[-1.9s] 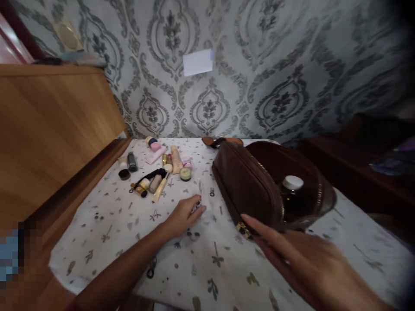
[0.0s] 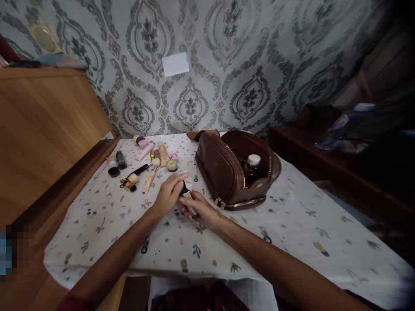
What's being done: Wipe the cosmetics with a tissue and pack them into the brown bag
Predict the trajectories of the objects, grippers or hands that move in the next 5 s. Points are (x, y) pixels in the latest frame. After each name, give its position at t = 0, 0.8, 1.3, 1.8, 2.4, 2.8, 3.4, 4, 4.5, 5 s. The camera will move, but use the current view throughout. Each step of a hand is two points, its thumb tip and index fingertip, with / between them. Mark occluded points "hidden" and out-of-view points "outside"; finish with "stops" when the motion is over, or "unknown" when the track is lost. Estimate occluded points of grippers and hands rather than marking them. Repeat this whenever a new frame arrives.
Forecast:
beige foundation bottle with black cap: (189, 201) (188, 204) (183, 201) (186, 202) (188, 205) (188, 205) (188, 195) (187, 197) (187, 194) (193, 186)
crumpled white tissue: (186, 184) hidden hidden (171, 195) (182, 187) (183, 187) (171, 184) (167, 182) (178, 191) (194, 206)
left hand: (180, 178)/(187, 177) (177, 181)/(182, 191) unknown
right hand: (180, 198)/(183, 200) (179, 193)/(179, 203) (179, 195)/(177, 203) (182, 194)/(175, 201) (185, 188)/(182, 206) (185, 188)/(182, 205) (186, 189)/(182, 193) (184, 191)/(184, 193) (187, 187)/(186, 192) (194, 181)/(193, 190)

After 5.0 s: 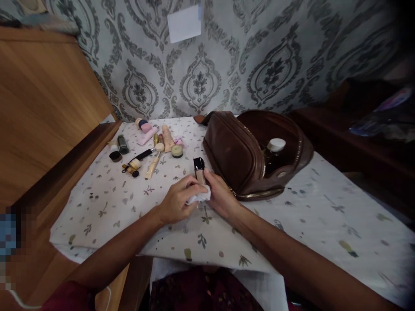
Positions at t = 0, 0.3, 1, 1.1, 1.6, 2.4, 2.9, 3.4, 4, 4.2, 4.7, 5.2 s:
beige foundation bottle with black cap: (200, 174) (202, 175) (197, 186) (199, 183) (202, 178) (199, 185) (199, 183) (196, 187) (198, 188) (198, 189) (199, 186) (201, 179)
crumpled white tissue: (200, 195) (204, 201) (181, 176) (187, 181) (203, 202) (178, 174) (181, 176) (178, 177) (175, 173) (178, 172) (186, 181) (199, 200)
left hand: (195, 198)/(209, 193) (199, 202)/(213, 198) (183, 175)/(189, 169) (188, 181)/(195, 176) (200, 201)/(212, 199) (181, 174)/(183, 167) (179, 175)/(186, 174) (185, 177)/(182, 168) (183, 170)/(182, 165) (183, 172)/(179, 167) (183, 185)/(191, 178) (196, 199)/(208, 198)
right hand: (202, 168)/(200, 178) (201, 169)/(200, 176) (194, 174)/(193, 177) (197, 173)/(196, 175) (201, 167)/(200, 174) (196, 173)/(195, 175) (198, 171)/(196, 175) (195, 176)/(193, 177) (194, 176)/(195, 180) (193, 176)/(195, 180) (195, 173)/(196, 179) (201, 170)/(203, 171)

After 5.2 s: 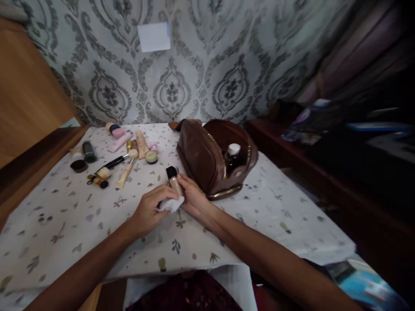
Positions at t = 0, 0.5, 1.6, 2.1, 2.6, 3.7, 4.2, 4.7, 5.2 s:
beige foundation bottle with black cap: (174, 183) (172, 187) (171, 181) (174, 190) (173, 192) (173, 189) (173, 190) (176, 183) (165, 185)
crumpled white tissue: (171, 204) (166, 194) (170, 197) (160, 186) (149, 177) (157, 183) (153, 179) (173, 204) (148, 180)
left hand: (169, 204)/(179, 201) (165, 196)/(171, 191) (172, 198)/(175, 194) (166, 186)/(164, 183) (155, 175)/(151, 172) (164, 182)/(161, 178) (160, 179)/(157, 176) (177, 205)/(180, 200) (154, 178)/(153, 176)
right hand: (173, 174)/(176, 175) (172, 175)/(171, 178) (170, 174)/(170, 181) (169, 175)/(170, 180) (167, 179)/(168, 182) (168, 179)/(170, 182) (169, 178)/(166, 180) (173, 172)/(169, 177) (160, 187)/(157, 182)

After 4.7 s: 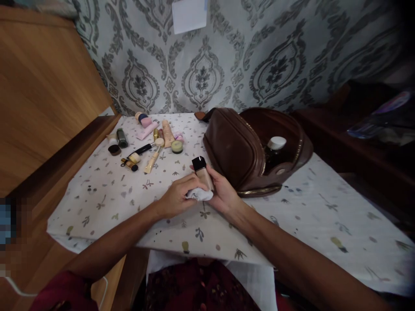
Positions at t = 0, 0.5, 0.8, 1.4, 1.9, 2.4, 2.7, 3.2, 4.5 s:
beige foundation bottle with black cap: (203, 175) (193, 175) (182, 180) (197, 174) (202, 171) (203, 169) (201, 171) (201, 170) (192, 188)
crumpled white tissue: (200, 194) (177, 169) (172, 166) (183, 174) (188, 183) (187, 184) (180, 174) (183, 177) (176, 167)
left hand: (204, 196)/(208, 192) (183, 167)/(181, 165) (182, 162)/(177, 164) (191, 172)/(188, 169) (193, 184)/(198, 180) (183, 184)/(198, 181) (187, 175)/(190, 169) (191, 179)/(192, 173) (187, 166)/(180, 164)
right hand: (201, 163)/(196, 168) (189, 177)/(185, 171) (183, 189)/(181, 174) (194, 172)/(196, 166) (201, 164)/(199, 166) (208, 158)/(205, 161) (204, 161)/(204, 163) (205, 162)/(205, 162) (188, 202)/(187, 187)

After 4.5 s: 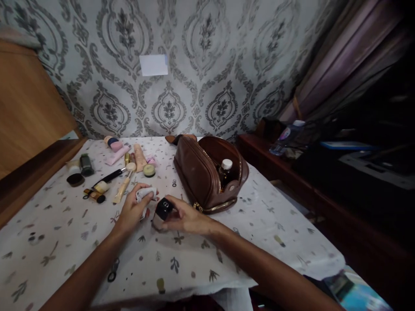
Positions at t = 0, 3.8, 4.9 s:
beige foundation bottle with black cap: (162, 213) (237, 175) hidden
crumpled white tissue: (147, 194) hidden (233, 174)
brown leather bag: (211, 173) (215, 163) (216, 164)
left hand: (157, 191)/(151, 189) (222, 189)/(221, 192) (226, 172)/(228, 178)
right hand: (159, 230)/(158, 213) (241, 174)/(237, 175) (252, 180)/(241, 186)

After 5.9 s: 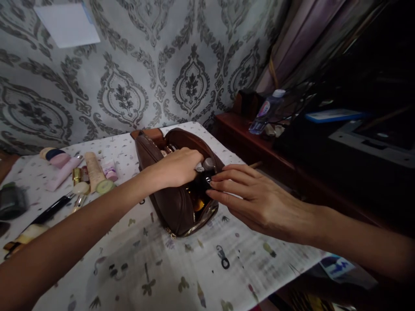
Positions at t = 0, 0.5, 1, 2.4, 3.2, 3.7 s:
crumpled white tissue: (200, 167) (203, 164) hidden (199, 161) (141, 171) (93, 243)
left hand: (193, 171)/(197, 170) (203, 164)/(208, 166) (203, 166)/(211, 166) (203, 167)/(198, 165) (158, 157)/(161, 160) (103, 233)/(110, 233)
right hand: (221, 199)/(206, 197) (219, 195)/(204, 194) (221, 192)/(201, 188) (216, 196)/(203, 195) (222, 195)/(199, 191) (206, 310)/(185, 304)

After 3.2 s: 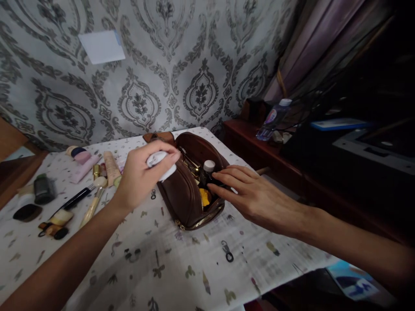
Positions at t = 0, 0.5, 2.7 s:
crumpled white tissue: (162, 164) (114, 227) hidden
left hand: (177, 153)/(177, 157) (122, 219)/(127, 220) (89, 187)/(96, 180)
right hand: (229, 190)/(208, 187) (212, 282)/(194, 278) unknown

